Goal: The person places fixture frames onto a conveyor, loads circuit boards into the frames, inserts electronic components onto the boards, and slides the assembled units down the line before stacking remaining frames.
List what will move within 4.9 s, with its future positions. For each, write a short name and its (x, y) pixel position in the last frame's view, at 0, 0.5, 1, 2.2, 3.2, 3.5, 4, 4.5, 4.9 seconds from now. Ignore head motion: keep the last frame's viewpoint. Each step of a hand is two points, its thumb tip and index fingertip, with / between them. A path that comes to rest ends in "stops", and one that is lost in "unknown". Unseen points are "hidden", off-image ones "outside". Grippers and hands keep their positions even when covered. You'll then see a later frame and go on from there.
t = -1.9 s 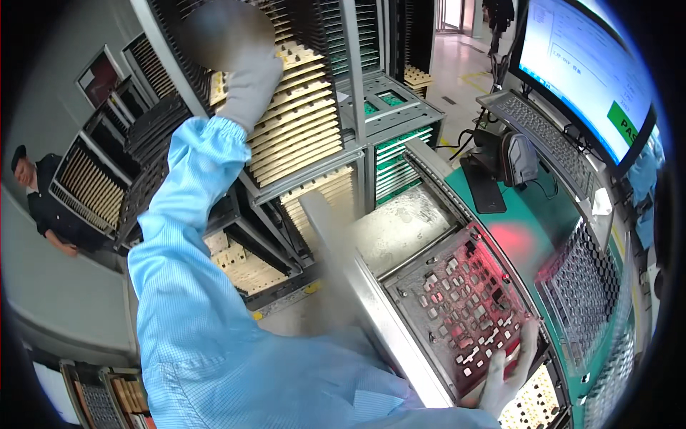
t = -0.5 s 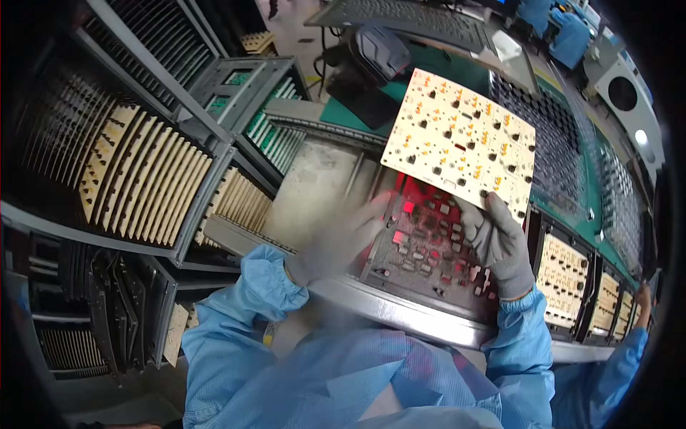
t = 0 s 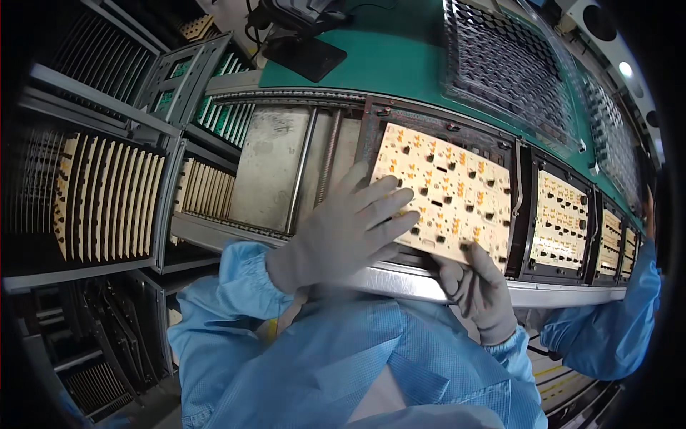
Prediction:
cream circuit board: (442, 195) (442, 188) (441, 190) (474, 196) stops
round black component: hidden hidden hidden (518, 36) (467, 157) (468, 230) (529, 185) (530, 174) (530, 172)
left hand: (388, 249)/(412, 217) (387, 227)/(408, 192) (383, 187)/(389, 153) (374, 228)/(383, 218) (442, 181)/(453, 170) (455, 228)/(455, 223) (458, 215)/(465, 181) (428, 188)/(440, 142) (428, 192)/(439, 146)
right hand: (477, 251)/(452, 240) (487, 255)/(498, 218) (494, 201)/(502, 173) (517, 42)/(522, 36) (470, 172)/(470, 153) (465, 250)/(466, 207) (529, 190)/(525, 170) (533, 183)/(527, 160) (534, 183)/(525, 155)

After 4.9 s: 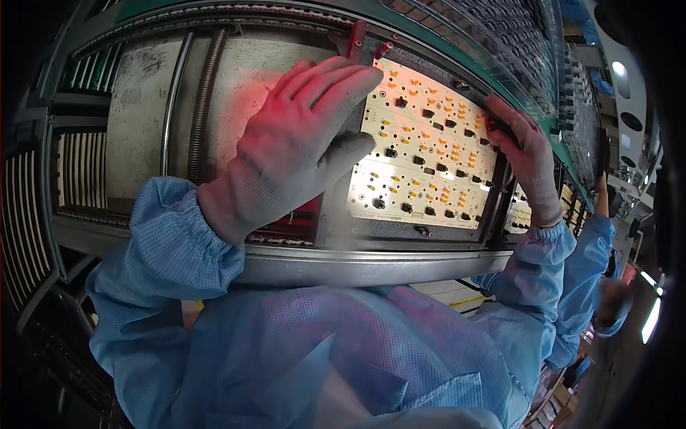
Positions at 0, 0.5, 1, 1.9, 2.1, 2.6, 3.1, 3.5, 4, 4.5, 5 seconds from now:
round black component: hidden hidden hidden (504, 139) (487, 158) (490, 160) (492, 159) hidden hidden hidden hidden
stack of black fixture frames: hidden hidden hidden hidden hidden hidden hidden hidden outside (240, 413) (249, 419)
left hand: (356, 138)/(380, 74) (354, 147)/(379, 82) (348, 146)/(371, 80) (321, 121)/(339, 64) (321, 121)/(330, 66) (315, 112)/(318, 63) (280, 88)/(283, 37) (195, 220)/(165, 186) (205, 402)/(198, 415) (271, 415)/(264, 402) (283, 408)/(278, 396)
right hand: (495, 136)/(489, 101) (491, 138)/(484, 107) (542, 27)/(545, 16) (498, 148)/(498, 123) (485, 171)/(484, 139) (491, 169)/(493, 132) (491, 167)/(501, 125) (441, 135)/(418, 78) (145, 281)/(144, 299) (167, 347)/(167, 345) (207, 416)/(208, 404)

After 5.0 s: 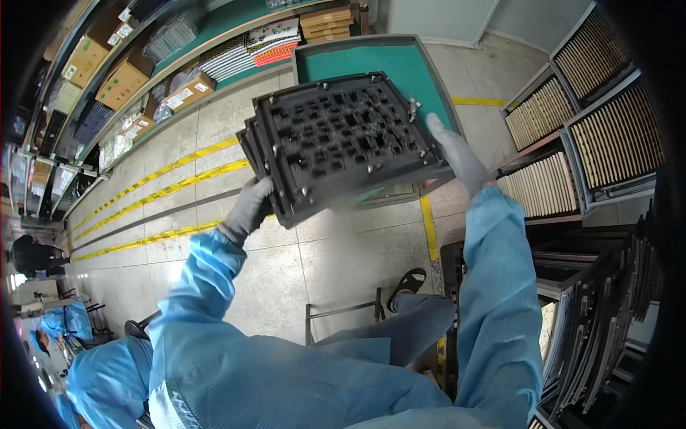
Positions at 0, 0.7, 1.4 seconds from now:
stack of black fixture frames: (343, 139) (321, 213) hidden
left hand: (276, 172)/(290, 173) (252, 198)/(277, 195) unknown
right hand: (431, 114)/(420, 121) (384, 235)/(390, 212) unknown

